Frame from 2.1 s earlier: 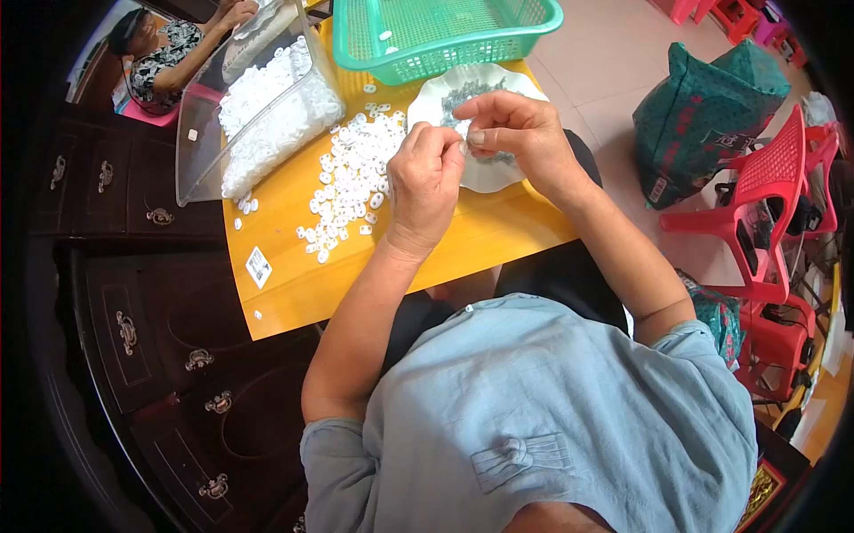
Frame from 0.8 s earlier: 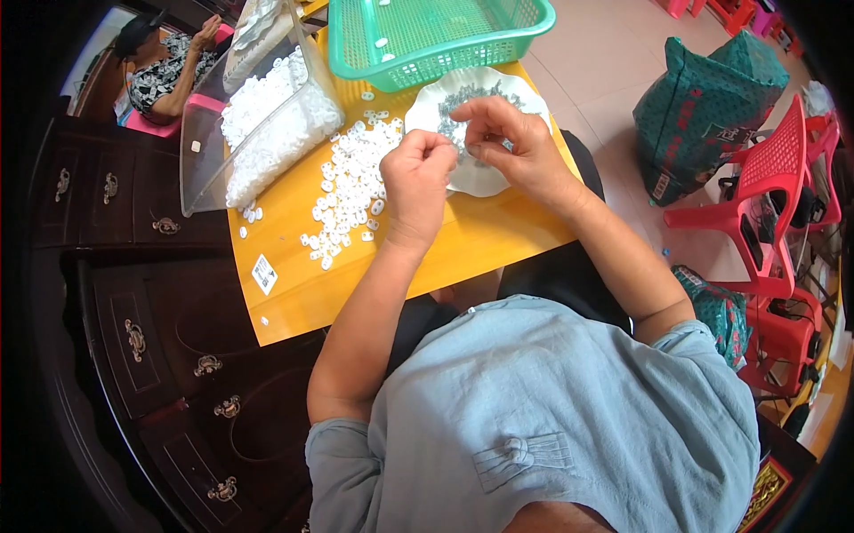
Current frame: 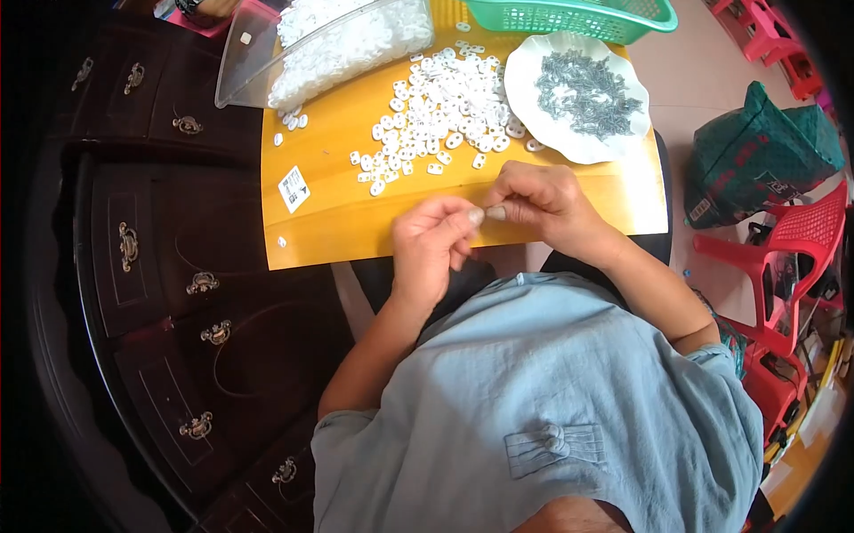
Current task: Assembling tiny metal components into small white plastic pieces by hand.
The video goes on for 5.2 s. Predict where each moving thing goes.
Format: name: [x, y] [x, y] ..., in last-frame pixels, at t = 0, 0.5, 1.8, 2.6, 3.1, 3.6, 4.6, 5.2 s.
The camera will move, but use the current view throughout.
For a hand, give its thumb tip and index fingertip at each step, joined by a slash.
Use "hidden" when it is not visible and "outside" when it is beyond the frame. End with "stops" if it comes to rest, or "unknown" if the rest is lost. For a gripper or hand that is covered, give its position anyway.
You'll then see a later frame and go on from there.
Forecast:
small white oval plastic base: hidden hidden [474, 185] [472, 173] [472, 176] [472, 176] [458, 167] [466, 172]
tiny metal spring: [484, 212] [487, 189] hidden [477, 162] [477, 170] [487, 165] hidden hidden
left hand: [468, 211]/[465, 211] [437, 172]/[434, 169] [471, 184]/[468, 178] [465, 174]/[465, 178] [470, 178]/[467, 186] [464, 177]/[467, 184] [454, 166]/[457, 171] [462, 172]/[463, 176]
right hand: [496, 211]/[496, 204] [498, 195]/[497, 186] [482, 164]/[478, 163] [487, 164]/[487, 172] [485, 171]/[485, 176] [497, 167]/[492, 172] [480, 161]/[482, 167] [485, 161]/[482, 166]

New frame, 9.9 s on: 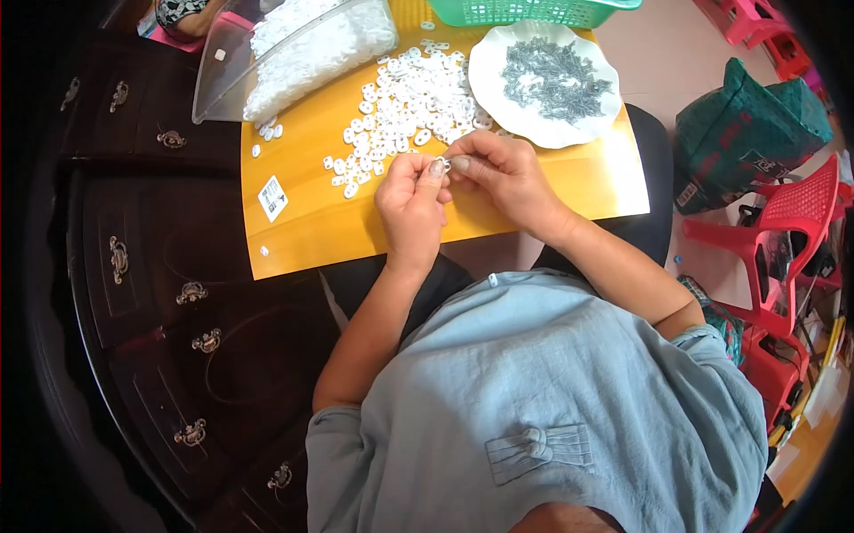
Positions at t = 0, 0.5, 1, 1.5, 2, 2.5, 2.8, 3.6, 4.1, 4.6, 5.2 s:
small white oval plastic base: [442, 164] [440, 168] [438, 170] [433, 164] [438, 165] [432, 166] [405, 161] [395, 164] [393, 167] [402, 162] [418, 156]
left hand: [437, 165]/[441, 170] [439, 172]/[438, 175] [435, 176]/[432, 179] [432, 169]/[430, 173] [435, 170]/[434, 175] [427, 171]/[428, 174] [401, 165]/[406, 165] [387, 167]/[394, 163] [380, 169]/[388, 165] [391, 163]/[398, 160] [407, 156]/[412, 156]
right hand: [457, 161]/[452, 165] [458, 171]/[455, 159] [456, 170]/[452, 162] [456, 166]/[449, 155] [456, 165]/[454, 159] [455, 169]/[451, 161] [437, 155]/[434, 138] [444, 152]/[439, 134] [422, 168]/[428, 153] [428, 130]/[436, 148] [436, 128]/[440, 147]

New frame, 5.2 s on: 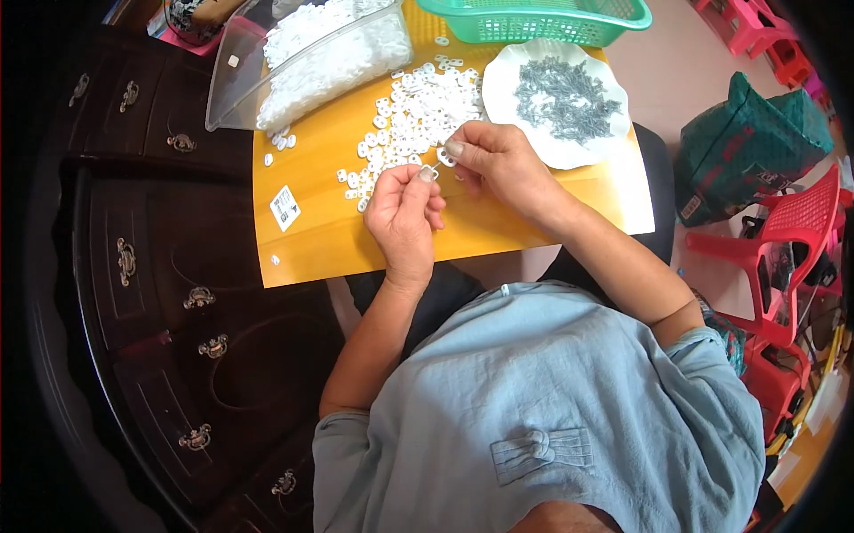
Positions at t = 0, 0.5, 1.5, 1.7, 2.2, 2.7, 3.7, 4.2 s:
small white oval plastic base: [431, 173] [438, 169] [444, 182] [438, 183] [447, 197] [460, 200] [451, 216] [455, 204]
small white oval plastic cover: [446, 156] [447, 158] [442, 173] [438, 171] [444, 184] [457, 193] [445, 209] [453, 203]
left hand: [420, 173]/[424, 173] [431, 170]/[433, 169] [450, 188]/[435, 163] [443, 190]/[423, 169] [458, 207]/[435, 171] [475, 210]/[459, 177] [472, 222]/[445, 201] [474, 217]/[454, 202]
right hand: [449, 146]/[452, 164] [452, 147]/[455, 165] [451, 160]/[454, 183] [451, 161]/[453, 187] [458, 172]/[459, 191] [470, 179]/[472, 200] [457, 196]/[465, 216] [464, 194]/[473, 216]

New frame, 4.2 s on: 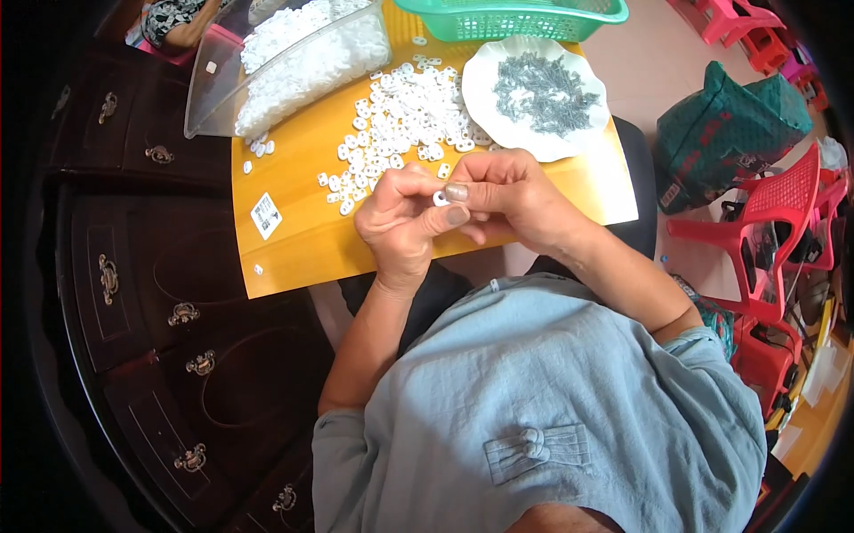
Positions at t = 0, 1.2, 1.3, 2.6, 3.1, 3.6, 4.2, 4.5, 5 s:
small white oval plastic base: [442, 199] [550, 79] [550, 79] outside hidden hidden hidden hidden hidden
small white oval plastic cover: [440, 197] [550, 79] [550, 79] outside hidden hidden hidden hidden hidden
small white oval plastic base: hidden hidden hidden hidden [322, 178] [322, 178] [327, 176] [327, 174] [396, 173]
tiny metal spring: hidden hidden hidden [579, 87] [496, 162] [437, 211] [430, 193] [433, 192] [396, 168]
left hand: [462, 211]/[441, 197] [444, 183]/[439, 177] [451, 178]/[446, 171] outside [486, 160]/[493, 167] [425, 212]/[430, 218] [319, 186]/[323, 170] [322, 179]/[319, 173] [389, 181]/[393, 186]
right hand: [451, 188]/[461, 209] [572, 91]/[567, 83] [571, 94]/[566, 86] [587, 95]/[580, 86] [507, 172]/[507, 166] [450, 214]/[453, 208] [444, 196]/[441, 192] [447, 193]/[444, 189] [411, 168]/[409, 162]

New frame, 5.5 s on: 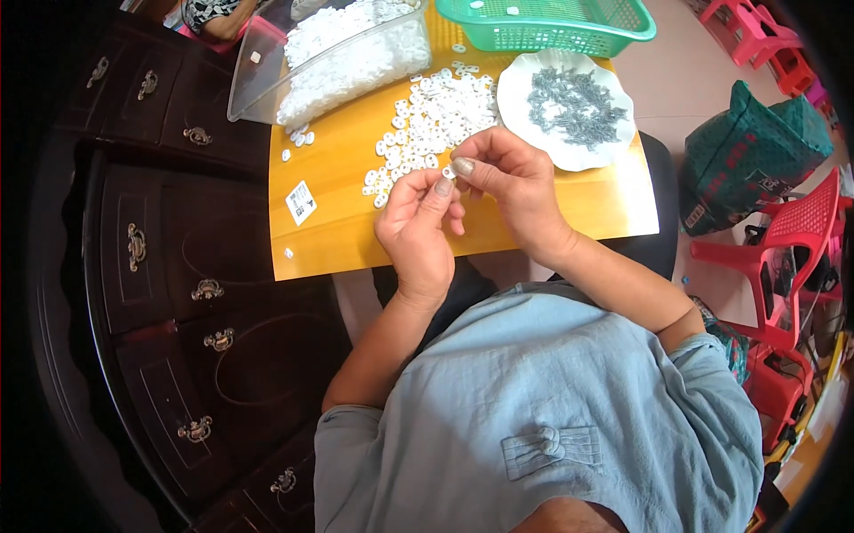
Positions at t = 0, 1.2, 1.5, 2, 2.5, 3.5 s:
small white oval plastic base: [448, 172] [440, 178] [456, 184] [465, 181] [468, 183] [386, 194]
tiny metal spring: [452, 163] [460, 173] [463, 181] [473, 177] [474, 179] hidden
left hand: [440, 182]/[440, 174] [434, 179]/[437, 180] [448, 183]/[451, 187] [460, 183]/[461, 185] [463, 185]/[463, 188] [387, 196]/[390, 198]
right hand: [461, 166]/[458, 162] [472, 173]/[470, 175] [476, 182]/[475, 175] [483, 178]/[482, 179] [484, 178]/[486, 179] [492, 164]/[486, 154]

